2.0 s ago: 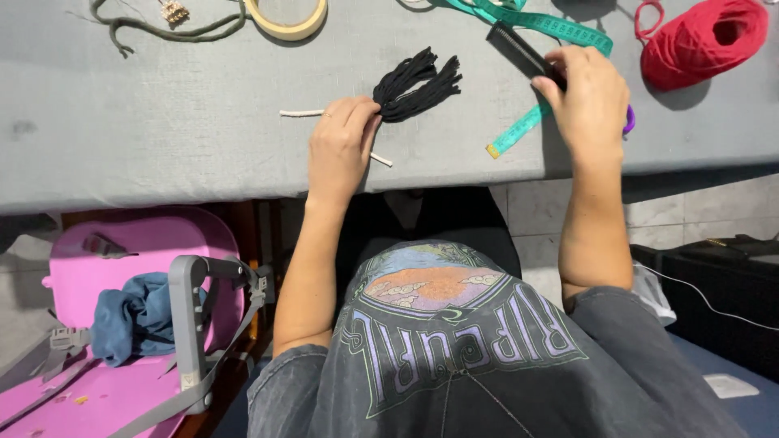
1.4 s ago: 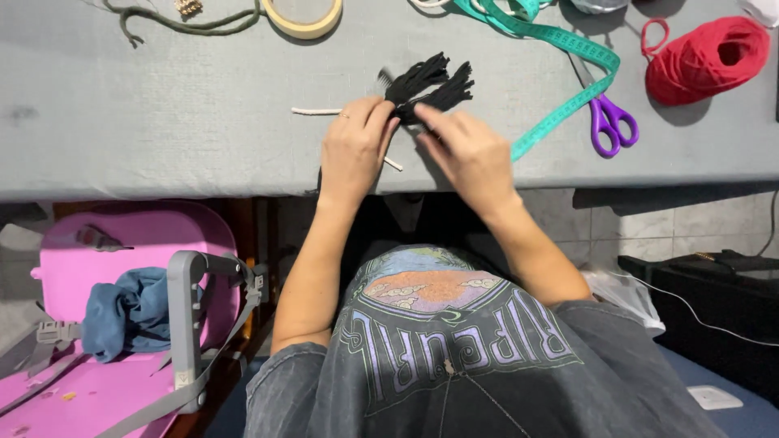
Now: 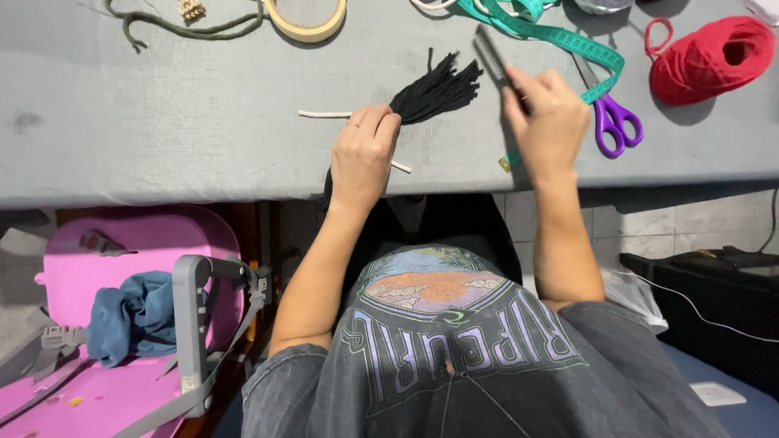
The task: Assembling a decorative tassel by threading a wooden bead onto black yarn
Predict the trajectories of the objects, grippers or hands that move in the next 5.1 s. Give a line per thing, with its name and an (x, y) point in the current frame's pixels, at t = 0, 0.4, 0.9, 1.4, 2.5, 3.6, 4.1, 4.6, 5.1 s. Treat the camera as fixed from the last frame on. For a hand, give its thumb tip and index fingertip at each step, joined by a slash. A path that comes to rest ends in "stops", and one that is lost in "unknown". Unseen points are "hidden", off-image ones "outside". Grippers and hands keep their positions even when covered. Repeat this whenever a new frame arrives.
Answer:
black tail comb: (511, 88) (466, 108) (444, 120) (427, 129) (526, 83) (438, 114) (434, 104) (496, 89) (448, 111)
right hand: (502, 88)/(504, 71) (466, 114)/(458, 96) (448, 126)/(438, 107) (439, 132)/(428, 113) (513, 88)/(517, 64) (438, 123)/(427, 97) (438, 113)/(430, 89) (493, 89)/(490, 67) (447, 118)/(438, 95)

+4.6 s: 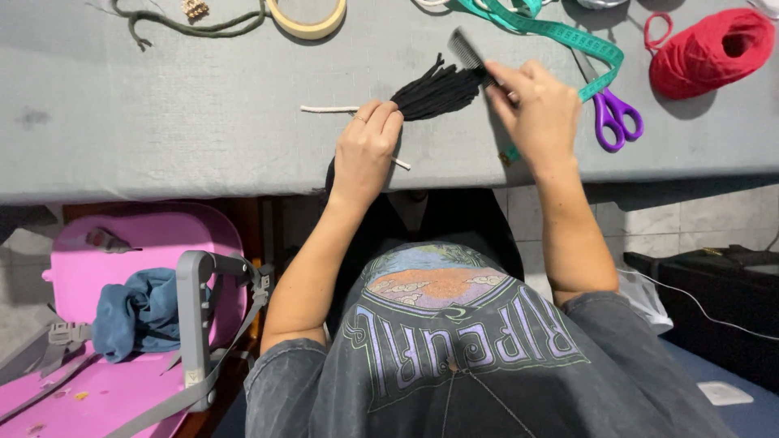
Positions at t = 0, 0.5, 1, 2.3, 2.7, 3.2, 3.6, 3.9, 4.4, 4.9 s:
black tail comb: (495, 83) (448, 105) (479, 73) (500, 75) (509, 88) (490, 95) (463, 105) (509, 86) (491, 93) (429, 109)
right hand: (493, 84)/(489, 62) (447, 114)/(438, 91) (477, 91)/(468, 67) (495, 87)/(492, 63) (506, 90)/(505, 72) (491, 98)/(487, 79) (473, 108)/(466, 90) (509, 89)/(508, 71) (488, 98)/(487, 80) (435, 109)/(427, 91)

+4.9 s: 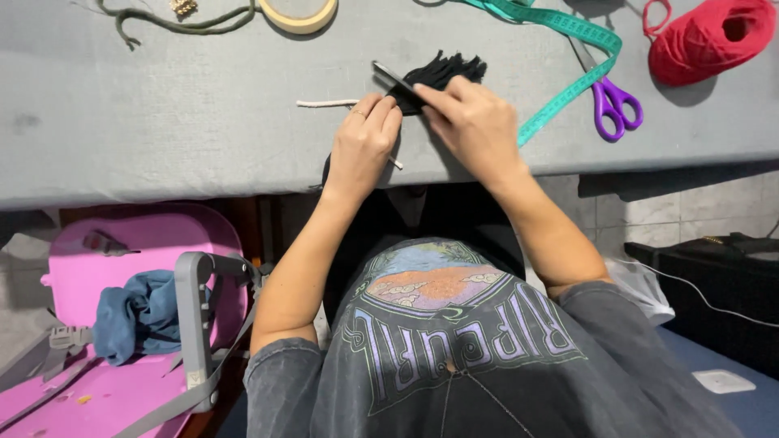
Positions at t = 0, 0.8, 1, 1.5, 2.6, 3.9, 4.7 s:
black tail comb: (426, 103) (435, 107) (473, 81) (427, 105) (465, 90) (437, 100) (417, 119)
right hand: (433, 103)/(424, 85) (439, 109)/(426, 88) (474, 86)/(467, 63) (438, 104)/(428, 83) (464, 97)/(457, 78) (447, 114)/(436, 86) (423, 128)/(417, 86)

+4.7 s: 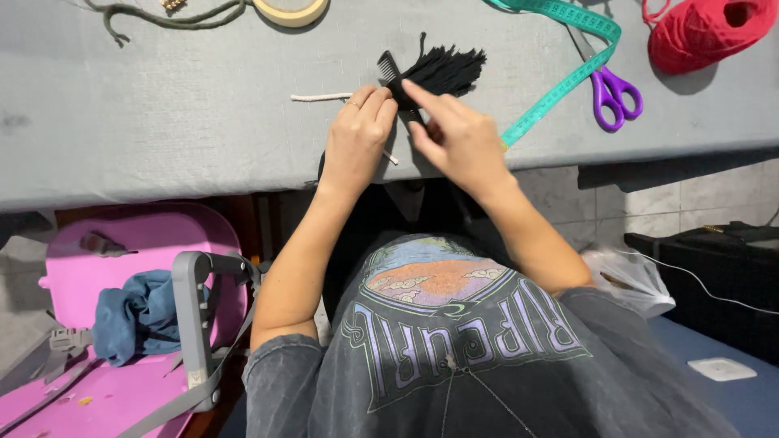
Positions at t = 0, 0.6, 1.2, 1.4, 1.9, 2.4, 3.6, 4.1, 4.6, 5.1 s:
black tail comb: (413, 113) (473, 85) (488, 104) (493, 101) (508, 91) (498, 80) (453, 102) stops
left hand: (384, 104)/(388, 114) (383, 104)/(386, 118) (380, 100)/(386, 117) (381, 102)/(387, 117) (467, 135)/(412, 65) (452, 127)/(416, 68) stops
right hand: (419, 122)/(412, 79) (465, 108)/(460, 65) (490, 113)/(481, 78) (496, 111)/(486, 74) (501, 100)/(501, 59) (495, 91)/(488, 57) (457, 110)/(447, 77) stops

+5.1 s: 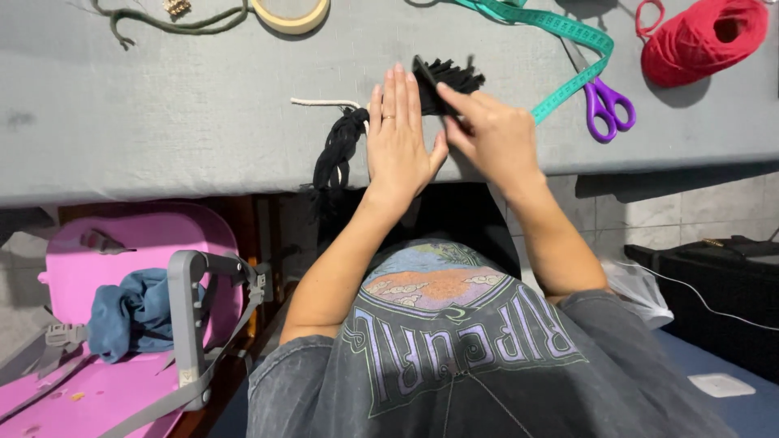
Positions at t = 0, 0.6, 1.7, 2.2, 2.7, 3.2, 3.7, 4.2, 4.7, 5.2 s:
black tail comb: (450, 107) (445, 92) (515, 41) (445, 60) (458, 41) (444, 79) (455, 67) (452, 90) (436, 71) (483, 111)
black yarn tassel with wooden bead and white cord: (381, 108) (380, 107) (377, 103) (373, 101) (371, 78) (372, 67) stops
left hand: (443, 132)/(410, 74) (442, 131)/(410, 73) (421, 130)/(383, 77) (329, 103)/(333, 91) (360, 75)/(366, 46) (378, 70)/(383, 66) (401, 24)/(394, 16) (406, 50)/(413, 2) stops
right hand: (454, 115)/(445, 84) (447, 99)/(438, 70) (511, 41)/(504, 32) (446, 54)/(434, 61) (461, 33)/(446, 40) (446, 72)/(429, 82) (462, 64)/(435, 72) (459, 89)/(431, 99) (445, 68)/(415, 76) (494, 109)/(467, 120)

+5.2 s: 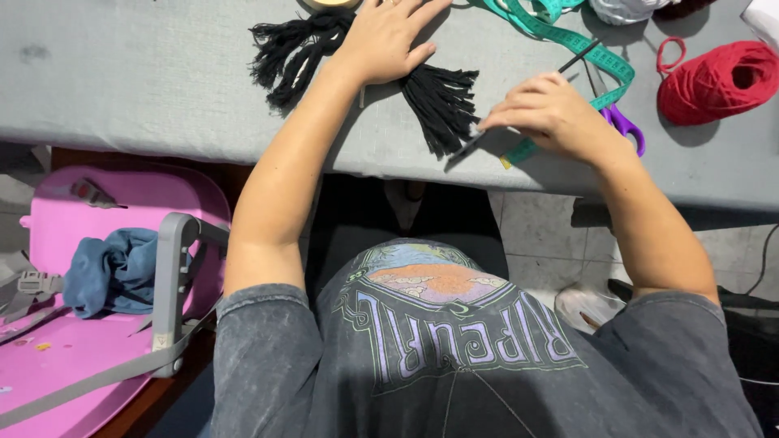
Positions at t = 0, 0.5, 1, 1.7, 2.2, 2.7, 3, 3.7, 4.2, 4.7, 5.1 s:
black tail comb: (502, 118) (452, 70) (490, 113) (531, 72) (451, 55) (475, 102) (480, 114) (495, 78) (515, 126) (479, 77) (503, 131)
black yarn tassel with wooden bead and white cord: (397, 60) (396, 58) (397, 59) (398, 58) (401, 58) (413, 61) (429, 57) (423, 60) stops
left hand: (436, 48)/(448, 1) (447, 48)/(454, 3) (449, 57)/(460, 11) (501, 177)/(512, 133) (407, 58)/(408, 58) (405, 58)/(419, 65) (424, 57)/(429, 62) (449, 55)/(461, 46) (449, 59)/(457, 49) (450, 63)/(466, 45) (448, 66)/(468, 54)
right hand: (512, 117)/(485, 125) (451, 69)/(434, 75) (496, 107)/(471, 115) (535, 72)/(522, 67) (455, 57)/(436, 57) (488, 100)/(458, 103) (475, 116)/(454, 117) (486, 80)/(472, 81) (520, 130)/(498, 131) (478, 81)/(455, 82) (499, 127)/(481, 132)

